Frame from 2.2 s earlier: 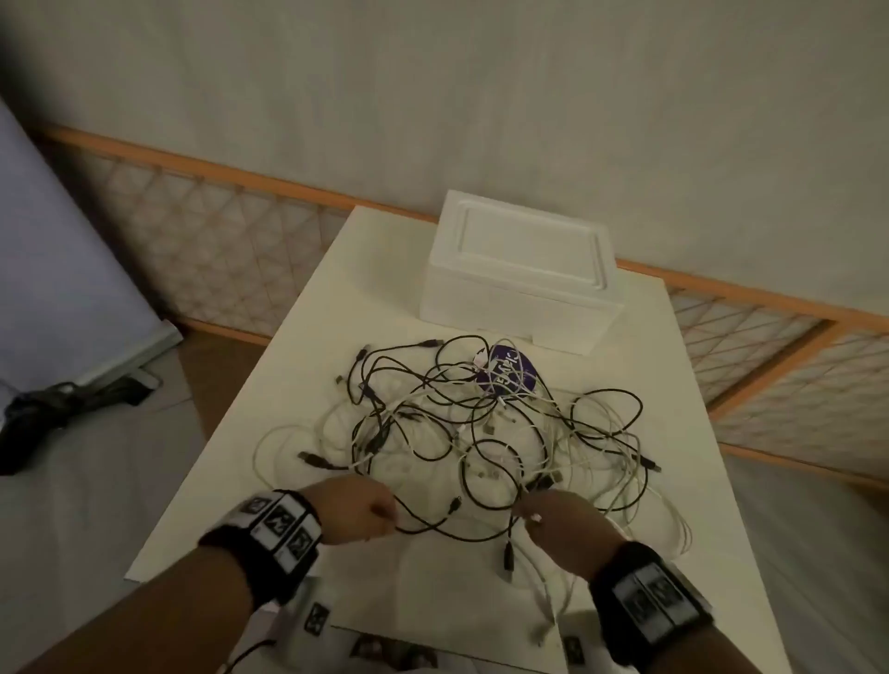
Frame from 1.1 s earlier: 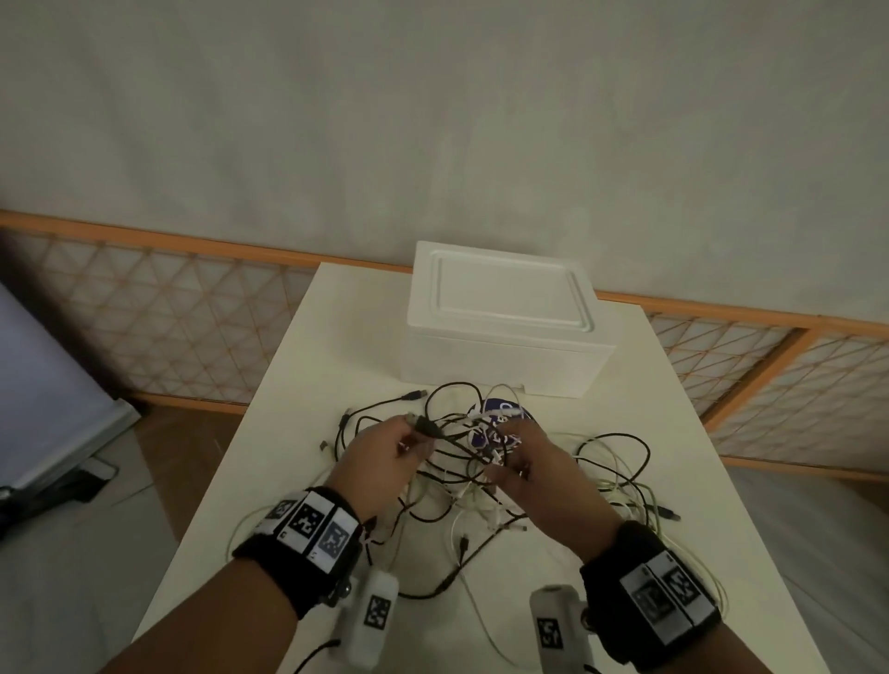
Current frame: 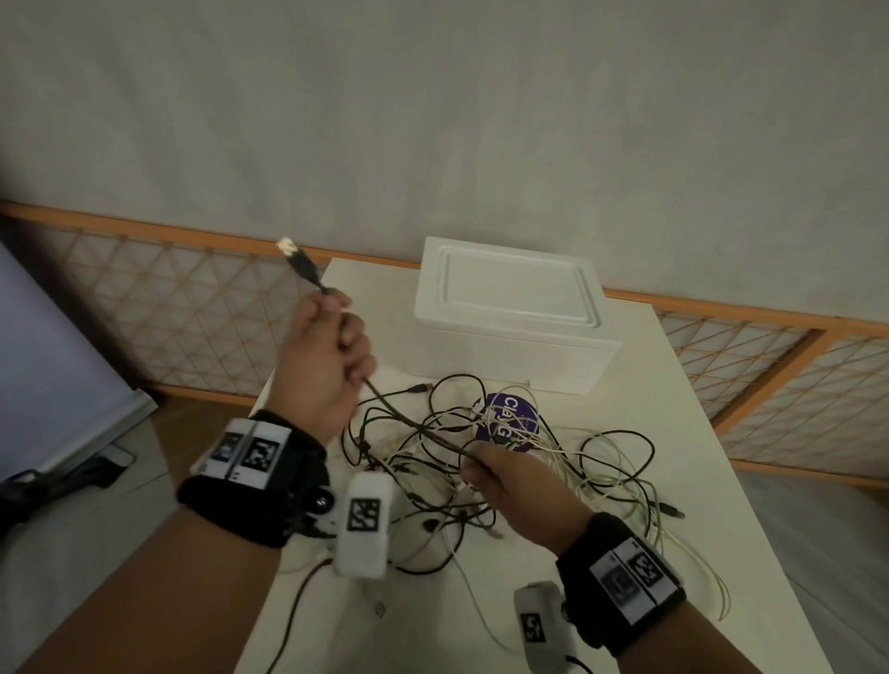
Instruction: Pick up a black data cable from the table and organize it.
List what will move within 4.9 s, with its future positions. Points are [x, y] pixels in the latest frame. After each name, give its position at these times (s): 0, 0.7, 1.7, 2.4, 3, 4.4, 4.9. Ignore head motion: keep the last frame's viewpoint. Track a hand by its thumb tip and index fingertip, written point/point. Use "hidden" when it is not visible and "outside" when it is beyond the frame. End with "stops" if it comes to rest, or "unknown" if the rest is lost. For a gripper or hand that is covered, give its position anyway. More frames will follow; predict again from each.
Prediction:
bunch of black data cables: [410, 422] [411, 502] [408, 483] [380, 526] [369, 502] [379, 509] [419, 490]
left hand: [336, 302]/[346, 305] [396, 395]/[404, 386] [256, 435]/[258, 444] [301, 466]/[306, 471] [311, 442]/[309, 450] [282, 395]/[295, 406] [414, 389]/[422, 390]
right hand: [464, 469]/[464, 475] [543, 467]/[510, 445] [530, 505]/[525, 511] [417, 420]/[411, 423] [352, 390]/[368, 399] [398, 447]/[412, 448] [414, 398]/[422, 399]

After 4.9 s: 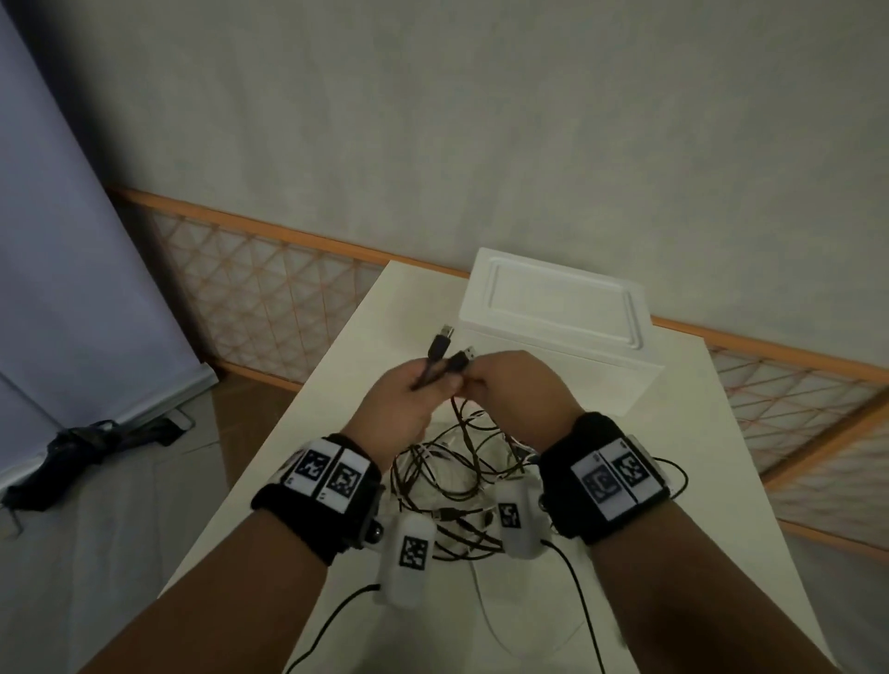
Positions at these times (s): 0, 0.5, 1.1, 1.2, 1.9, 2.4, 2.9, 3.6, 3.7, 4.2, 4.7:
bunch of black data cables: [444, 466] [472, 430] [475, 408] [475, 405] [466, 418] [466, 422] [463, 409] [479, 378] [474, 389] [462, 411] [479, 385]
left hand: [451, 373]/[458, 375] [485, 363]/[486, 366] [503, 372]/[503, 369] [500, 366]/[506, 364] [493, 365]/[490, 363] [483, 357]/[478, 360] [490, 357]/[479, 354] [492, 350]/[502, 342] [495, 347]/[499, 346] [505, 371]/[503, 350] [473, 398]/[468, 396]
right hand: [450, 382]/[457, 386] [489, 353]/[507, 327] [515, 344]/[508, 338] [498, 364]/[504, 335] [497, 365]/[490, 360] [505, 384]/[505, 372] [486, 369]/[489, 372] [496, 357]/[496, 361] [491, 372]/[499, 357] [508, 372]/[507, 382] [568, 322]/[558, 336]

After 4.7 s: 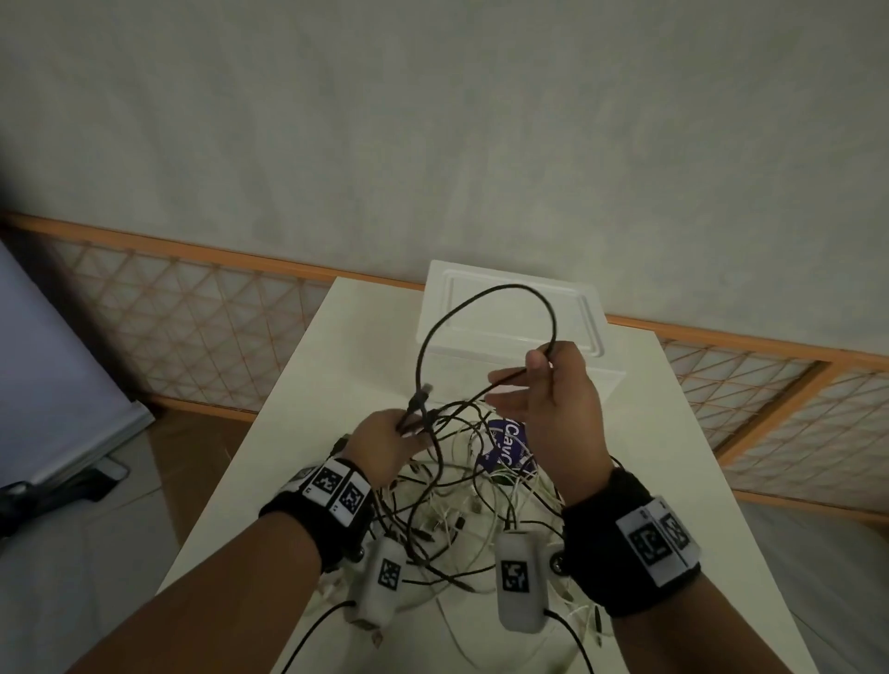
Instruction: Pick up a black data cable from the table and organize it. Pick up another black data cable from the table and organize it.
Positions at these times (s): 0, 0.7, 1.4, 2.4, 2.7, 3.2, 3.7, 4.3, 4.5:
bunch of black data cables: [444, 424] [449, 473] [404, 527] [373, 510] [394, 565] [364, 612] [379, 590] [385, 594] [390, 570]
left hand: [439, 433]/[434, 430] [463, 404]/[479, 395] [412, 409]/[401, 415] [240, 442]/[242, 466] [242, 487]/[240, 516] [328, 494]/[342, 505] [345, 481]/[354, 485] [341, 500]/[353, 506] [390, 481]/[404, 482]
right hand: [535, 352]/[526, 370] [454, 416]/[451, 407] [535, 424]/[534, 428] [453, 524]/[482, 547] [520, 551]/[564, 583] [502, 503]/[476, 500] [511, 536]/[490, 524] [491, 465]/[495, 467] [461, 474]/[454, 473]

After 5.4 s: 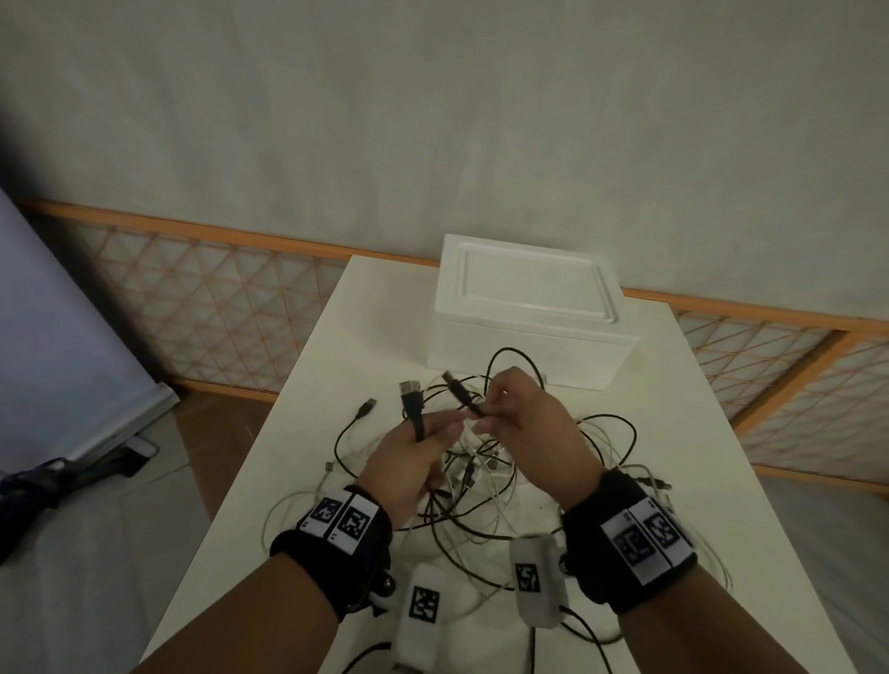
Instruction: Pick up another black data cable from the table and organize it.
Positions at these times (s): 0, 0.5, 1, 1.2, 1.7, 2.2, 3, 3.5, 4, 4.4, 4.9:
bunch of black data cables: [444, 507] [444, 493] [419, 487] [418, 492] [451, 450] [467, 421] [467, 414] [494, 435] [464, 422] [506, 413] [485, 438]
left hand: [457, 425]/[465, 421] [408, 385]/[439, 417] [357, 369]/[337, 396] [370, 380]/[342, 405] [474, 383]/[482, 373] [506, 329]/[510, 317] [486, 317]/[491, 314] [472, 378]/[469, 385] [479, 309]/[491, 315] [521, 354]/[521, 342] [509, 342]/[513, 330]
right hand: [488, 422]/[490, 408] [430, 440]/[440, 421] [516, 420]/[485, 398] [486, 431]/[489, 397] [476, 338]/[464, 341] [511, 360]/[497, 361] [466, 360]/[469, 347] [545, 230]/[551, 238] [510, 344]/[497, 313] [521, 301]/[520, 292] [510, 350]/[488, 347]

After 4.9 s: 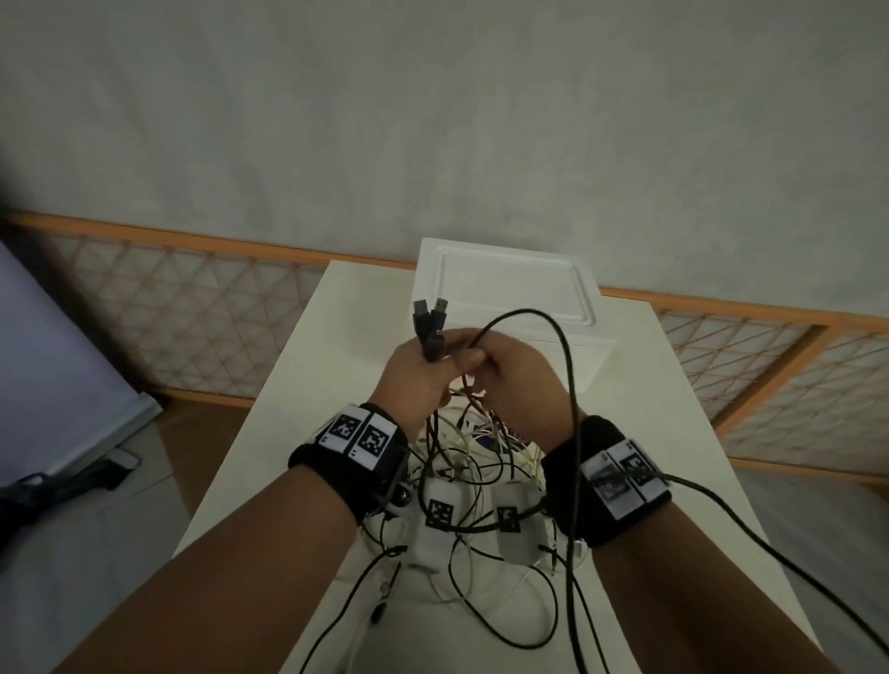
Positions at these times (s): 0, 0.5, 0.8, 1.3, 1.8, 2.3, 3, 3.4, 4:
bunch of black data cables: [451, 452] [483, 430] [475, 448] [482, 539] [374, 570] [440, 515] [437, 556] [459, 580] [390, 634]
left hand: [476, 353]/[480, 339] [481, 410]/[496, 400] [483, 440]/[475, 445] [394, 387]/[384, 434] [374, 405]/[407, 448] [338, 411]/[352, 458] [222, 530]/[203, 554] [224, 550]/[226, 581] [328, 504]/[351, 516]
right hand: [477, 360]/[452, 359] [538, 256]/[525, 261] [594, 226]/[584, 215] [733, 345]/[703, 324] [378, 494]/[373, 443] [419, 510]/[428, 512] [593, 536]/[616, 535] [659, 522]/[661, 520] [402, 480]/[396, 488]

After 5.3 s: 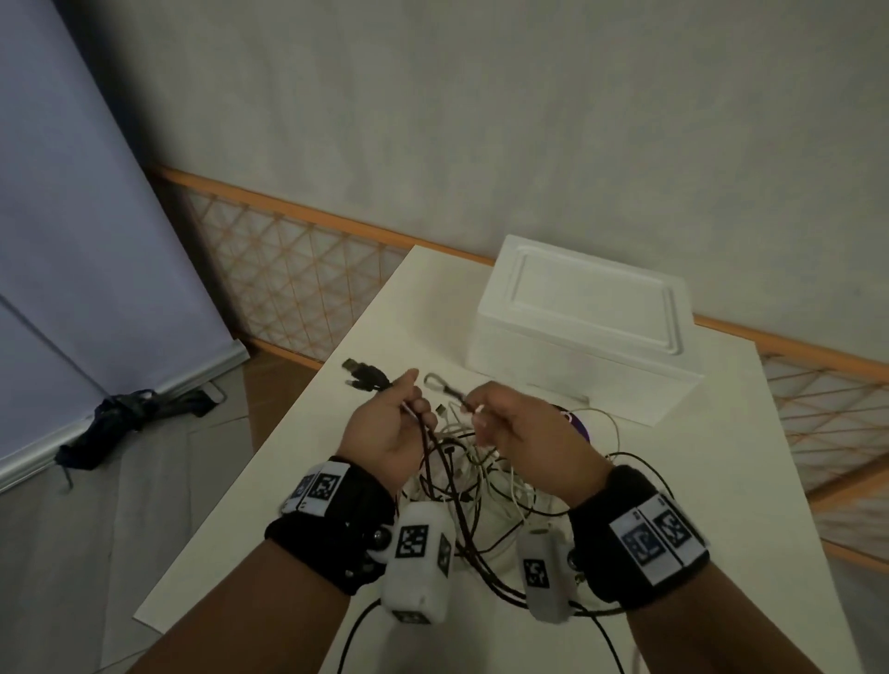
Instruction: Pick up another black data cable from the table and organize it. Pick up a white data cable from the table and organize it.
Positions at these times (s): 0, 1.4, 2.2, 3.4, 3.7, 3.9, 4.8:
bunch of black data cables: [456, 507] [481, 474] [456, 512] [435, 534] [441, 546] [445, 554] [446, 609]
left hand: [411, 377]/[419, 379] [500, 393]/[501, 394] [416, 367]/[407, 385] [362, 392]/[406, 415] [422, 422]/[418, 435] [424, 427]/[411, 458] [322, 482]/[298, 509]
right hand: [476, 414]/[463, 413] [510, 371]/[485, 362] [585, 392]/[580, 398] [449, 516]/[480, 535] [465, 490]/[487, 506] [457, 504]/[489, 522] [545, 660]/[604, 652]

